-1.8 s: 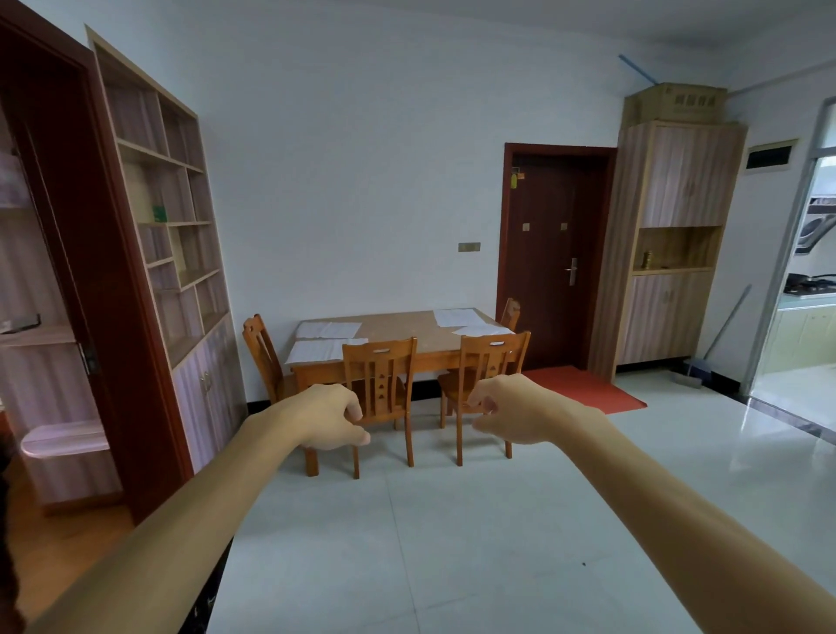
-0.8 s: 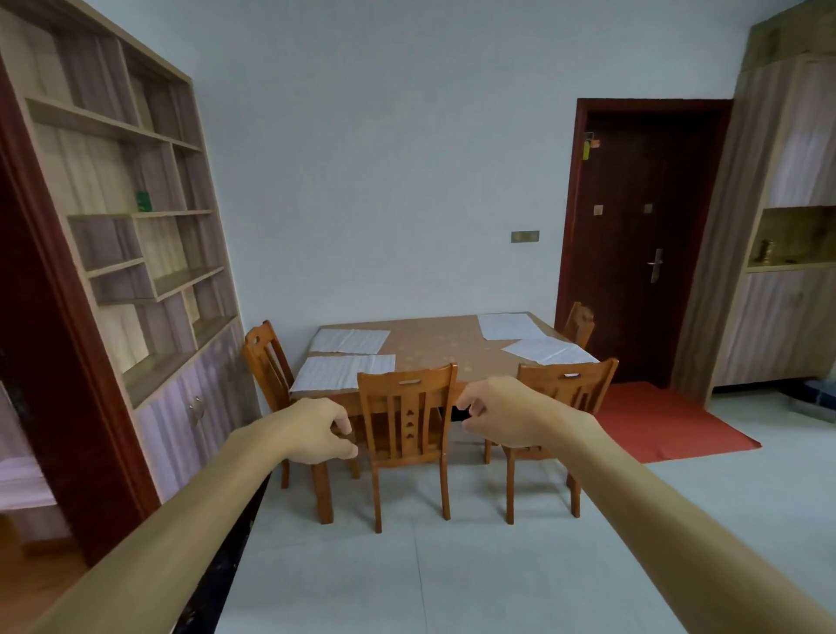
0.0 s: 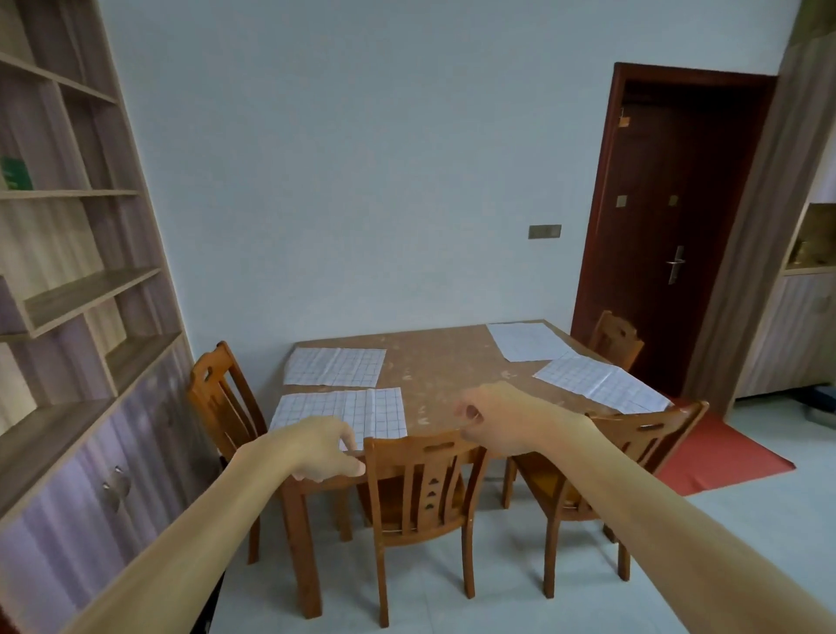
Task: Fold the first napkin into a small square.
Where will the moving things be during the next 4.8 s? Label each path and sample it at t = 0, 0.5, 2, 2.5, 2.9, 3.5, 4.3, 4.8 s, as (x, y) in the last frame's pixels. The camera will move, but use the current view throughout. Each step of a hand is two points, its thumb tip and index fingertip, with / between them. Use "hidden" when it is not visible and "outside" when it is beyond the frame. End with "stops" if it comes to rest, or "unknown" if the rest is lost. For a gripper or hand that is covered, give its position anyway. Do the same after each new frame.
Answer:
white grid-pattern napkin: (341, 410) (341, 410) (336, 415) (342, 419) (394, 411) (406, 414) (401, 402) (422, 404)
left hand: (366, 465)/(357, 449) (396, 348)/(389, 343) (367, 431)/(365, 416) (379, 445)/(376, 424) (408, 437)/(402, 412) (406, 461)/(409, 432) (405, 403)/(407, 410) (369, 428)/(376, 423)
right hand: (463, 425)/(453, 408) (445, 329)/(439, 323) (400, 423)/(406, 423) (394, 429)/(399, 425) (451, 398)/(455, 402) (478, 413)/(474, 411) (463, 427)/(451, 418) (477, 407)/(477, 409)

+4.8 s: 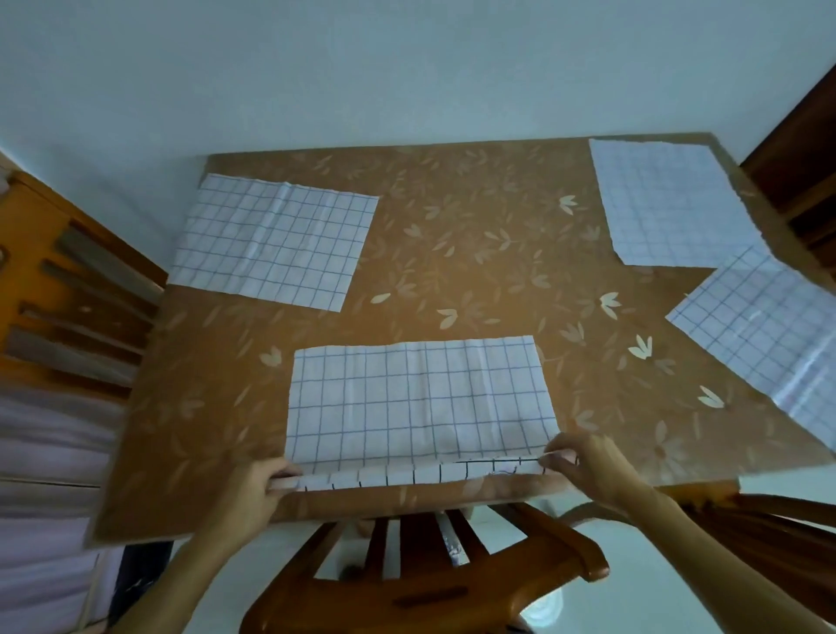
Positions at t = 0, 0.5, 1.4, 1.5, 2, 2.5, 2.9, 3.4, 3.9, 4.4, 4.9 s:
white grid-pattern napkin: (421, 408) (404, 426) (401, 396) (400, 396) (403, 395) (403, 395) (402, 393) (402, 390) (402, 393) (405, 393) (462, 368)
left hand: (291, 490)/(307, 480) (280, 449)/(274, 442) (290, 397)/(282, 414) (289, 396)/(278, 414) (394, 423)/(388, 390) (395, 423)/(383, 387) (354, 421)/(330, 387) (324, 423)/(300, 389) (313, 428)/(297, 403) (322, 436)/(300, 411) (398, 429)/(391, 389)
right hand: (540, 461)/(538, 458) (545, 454)/(557, 464) (503, 356)/(510, 369) (501, 353)/(511, 365) (446, 386)/(443, 363) (415, 403)/(425, 371) (427, 399)/(440, 365) (463, 374)/(469, 350) (428, 366)/(432, 340) (440, 364)/(441, 355) (489, 384)/(488, 385)

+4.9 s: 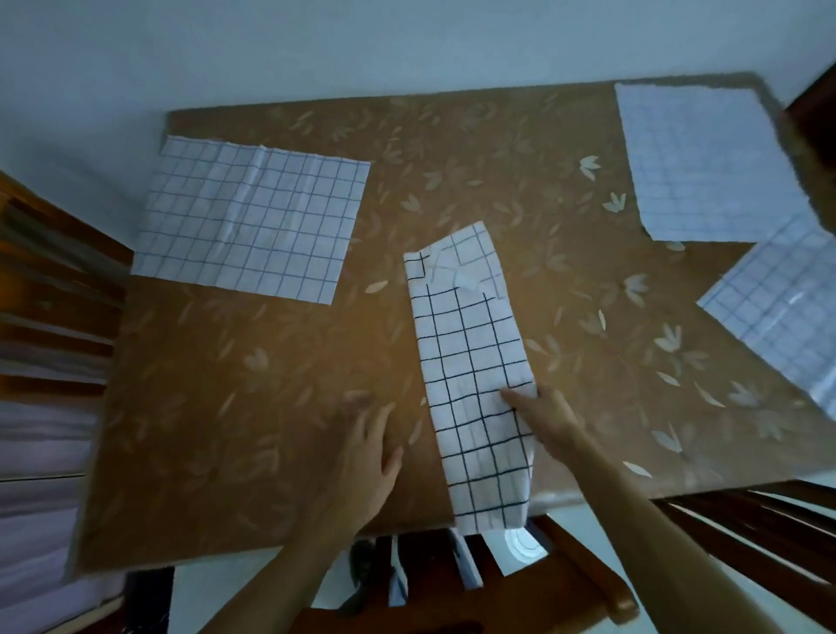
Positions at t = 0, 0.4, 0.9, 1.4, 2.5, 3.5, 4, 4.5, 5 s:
white grid-pattern napkin: (470, 373) (453, 418) (444, 424) (453, 413) (452, 394) (453, 389) stops
left hand: (401, 445)/(391, 399) (386, 532)/(419, 485) (384, 490)/(399, 495) (375, 518)/(402, 498) (400, 462)/(392, 468) (429, 495)/(428, 449) (403, 483)/(397, 433) (393, 503)/(408, 482) (421, 470)/(419, 456)
right hand: (502, 392)/(500, 391) (475, 439)/(476, 439) (497, 531)/(482, 493) (507, 503)/(496, 479) (489, 458)/(508, 450) (450, 478)/(443, 437) (474, 481)/(493, 434) (463, 501)/(470, 449) (491, 491)/(479, 475)

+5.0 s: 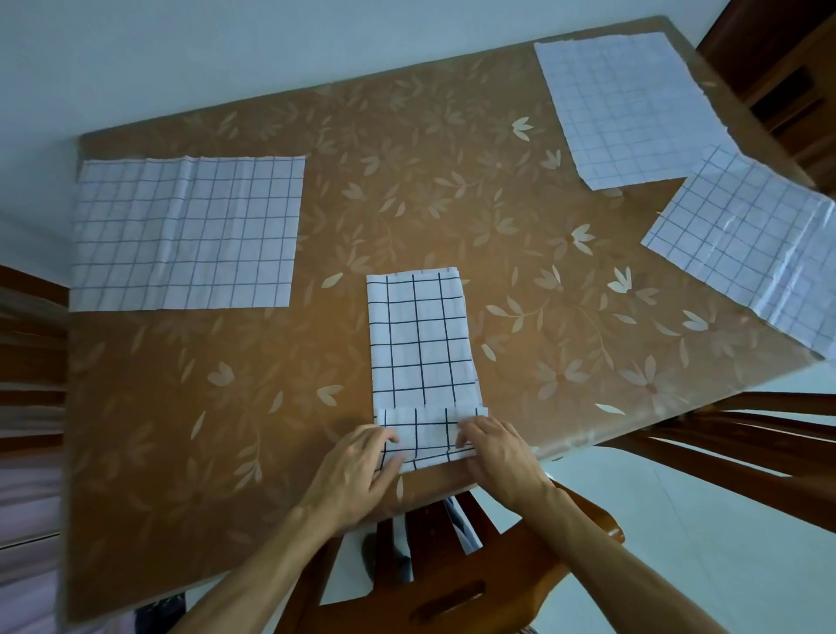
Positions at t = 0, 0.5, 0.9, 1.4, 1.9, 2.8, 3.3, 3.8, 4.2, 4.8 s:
white grid-pattern napkin: (423, 365) (420, 351) (422, 342) (419, 341) (417, 342) (418, 342) (416, 339) (422, 332) (417, 322) (417, 329)
left hand: (402, 449)/(399, 438) (377, 414)/(372, 411) (377, 373)/(365, 362) (373, 382)/(365, 361) (378, 386)/(359, 358) (397, 392)/(377, 348) (397, 398)/(391, 396) (377, 392)/(381, 371) (388, 355)/(370, 332) (386, 342)/(373, 314)
right hand: (475, 457)/(461, 445) (456, 407)/(466, 380) (470, 381)/(481, 364) (472, 376)/(481, 363) (466, 379)/(474, 360) (432, 385)/(442, 344) (464, 416)/(452, 373) (456, 375)/(452, 368) (458, 313)/(464, 322) (462, 335)/(470, 309)

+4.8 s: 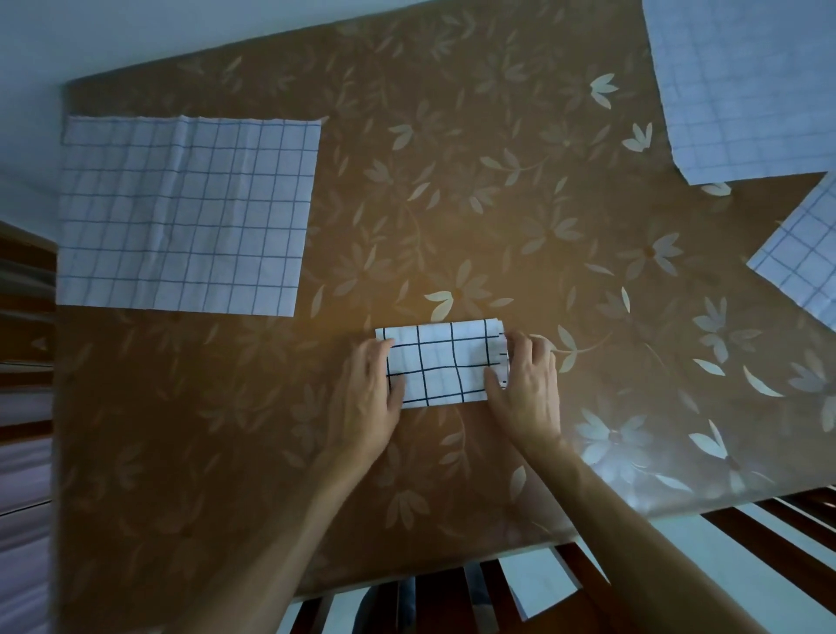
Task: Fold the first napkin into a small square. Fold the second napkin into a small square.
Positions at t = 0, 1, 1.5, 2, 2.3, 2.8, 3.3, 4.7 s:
white grid-pattern napkin: (189, 213) (189, 213) (189, 213) (189, 213) (189, 213) (189, 213) (189, 213) (203, 263)
left hand: (403, 376)/(389, 341) (442, 383)/(423, 333) (476, 394)/(470, 332) (455, 375)/(456, 325) (436, 374)/(426, 321) (395, 370)/(386, 335) (413, 404)/(398, 377) (235, 416)/(229, 367)
right hand: (497, 372)/(510, 339) (473, 371)/(491, 330) (494, 385)/(517, 348) (462, 368)/(474, 326) (460, 366)/(484, 320) (468, 357)/(481, 315) (493, 380)/(516, 351) (247, 396)/(252, 400)

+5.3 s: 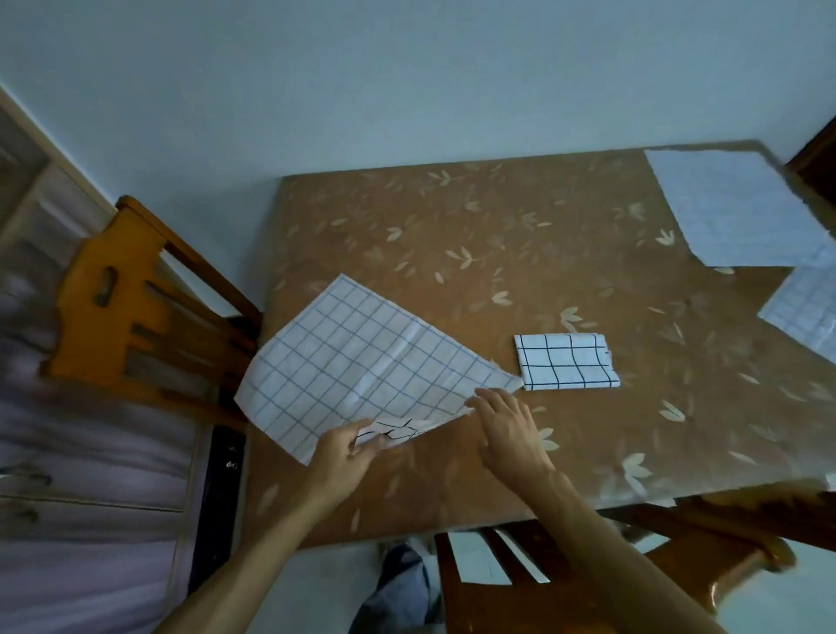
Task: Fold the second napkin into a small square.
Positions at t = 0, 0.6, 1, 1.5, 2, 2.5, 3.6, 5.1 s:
white grid-pattern napkin: (362, 367) (371, 422) (361, 427) (351, 432) (350, 437) (354, 438) (348, 424) (361, 431)
left hand: (389, 436)/(378, 430) (317, 450)/(324, 454) (275, 457)/(278, 449) (254, 417)/(264, 421) (267, 409)/(250, 384) (322, 441)/(314, 406) (347, 478)/(345, 471) (349, 415)/(352, 416)
right hand: (491, 440)/(467, 403) (472, 481)/(475, 440) (457, 421)/(478, 426) (399, 366)/(414, 354) (395, 386)/(403, 358) (361, 426)/(367, 387) (397, 473)/(396, 445) (415, 396)/(433, 403)

